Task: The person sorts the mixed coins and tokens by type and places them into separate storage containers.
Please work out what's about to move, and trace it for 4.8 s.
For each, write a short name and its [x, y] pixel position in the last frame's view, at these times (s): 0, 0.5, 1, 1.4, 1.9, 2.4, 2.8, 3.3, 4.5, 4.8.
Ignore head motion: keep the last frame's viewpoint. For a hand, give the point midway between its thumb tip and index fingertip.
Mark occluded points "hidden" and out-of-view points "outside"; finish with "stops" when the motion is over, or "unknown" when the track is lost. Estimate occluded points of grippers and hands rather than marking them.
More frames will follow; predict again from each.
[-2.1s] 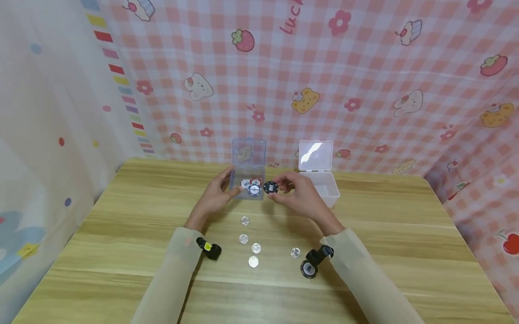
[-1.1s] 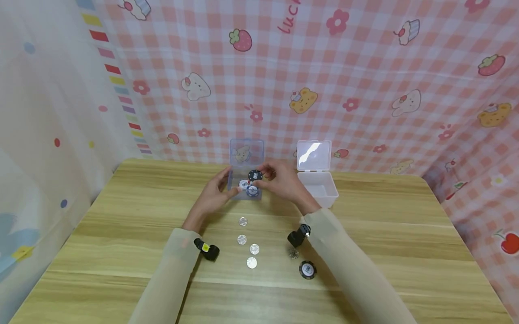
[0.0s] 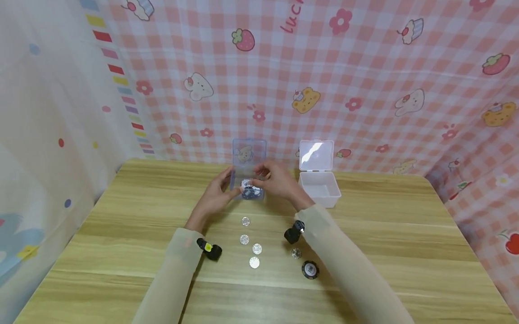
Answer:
right hand: [252, 177] [254, 174] [263, 179] [273, 194] [285, 211] [297, 227] [306, 241] [307, 261] [307, 266] [308, 267]

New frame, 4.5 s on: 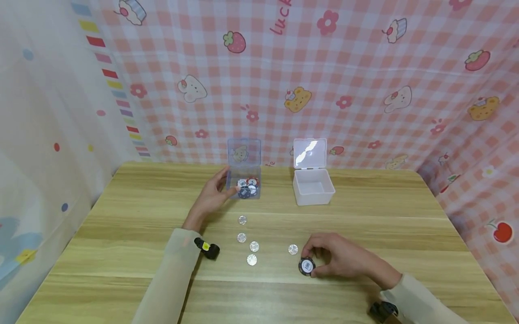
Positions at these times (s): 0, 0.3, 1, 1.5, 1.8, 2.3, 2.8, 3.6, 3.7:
black poker chip with white center: [307, 265] [306, 266] [308, 270] [306, 254] [301, 240] [288, 219] [274, 200] [256, 178] [253, 176]
right hand: [303, 262] [304, 263] [306, 266] [303, 252] [300, 239] [288, 220] [274, 201] [257, 180] [254, 178]

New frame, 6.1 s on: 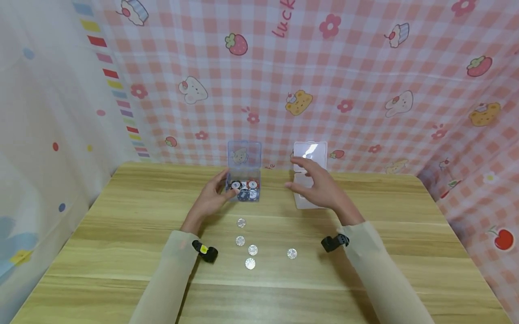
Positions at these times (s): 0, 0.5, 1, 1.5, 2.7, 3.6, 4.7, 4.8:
right hand: [286, 171] [305, 169] [322, 167] [324, 176] [322, 182] stops

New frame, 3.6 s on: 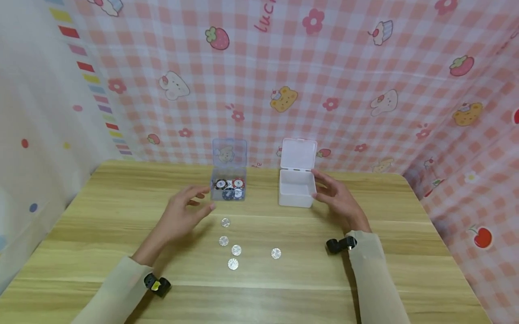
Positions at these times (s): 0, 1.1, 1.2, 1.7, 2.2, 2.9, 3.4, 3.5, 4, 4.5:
silver coin: [225, 221] [226, 222] [225, 222] [225, 222] [225, 220] [227, 221] [234, 218] [236, 217] [247, 213] [261, 201]
left hand: [215, 196] [227, 219] [227, 219] [226, 220] [224, 219] [226, 217] [232, 214] [233, 213] [245, 209] [257, 198]

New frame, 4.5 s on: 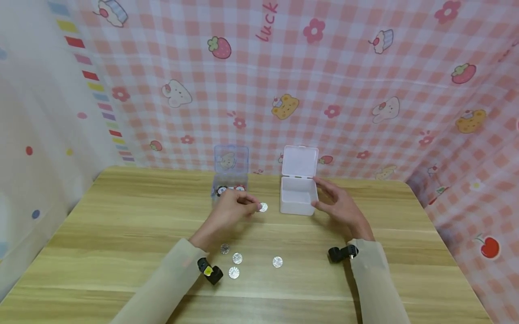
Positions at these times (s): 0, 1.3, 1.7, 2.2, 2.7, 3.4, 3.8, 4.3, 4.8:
silver coin: [263, 207] [287, 181] [291, 183] [294, 196] stops
left hand: [259, 204] [283, 178] [287, 176] [285, 171] [281, 174] [265, 185] [251, 196] [239, 214] [232, 233]

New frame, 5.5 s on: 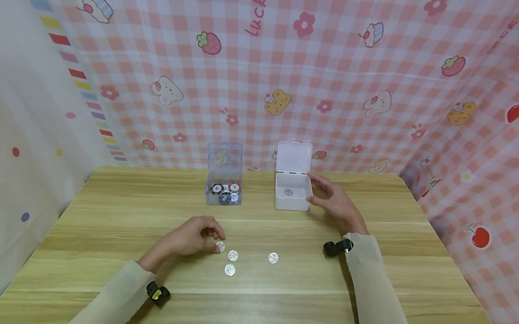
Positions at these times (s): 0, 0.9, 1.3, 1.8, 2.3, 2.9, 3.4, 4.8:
silver coin: [221, 246] [221, 245] [222, 243] [230, 235] [241, 225] [256, 209] [272, 196] [290, 194]
left hand: [223, 241] [221, 241] [222, 238] [227, 229] [237, 220] [252, 205] [267, 193] [276, 175]

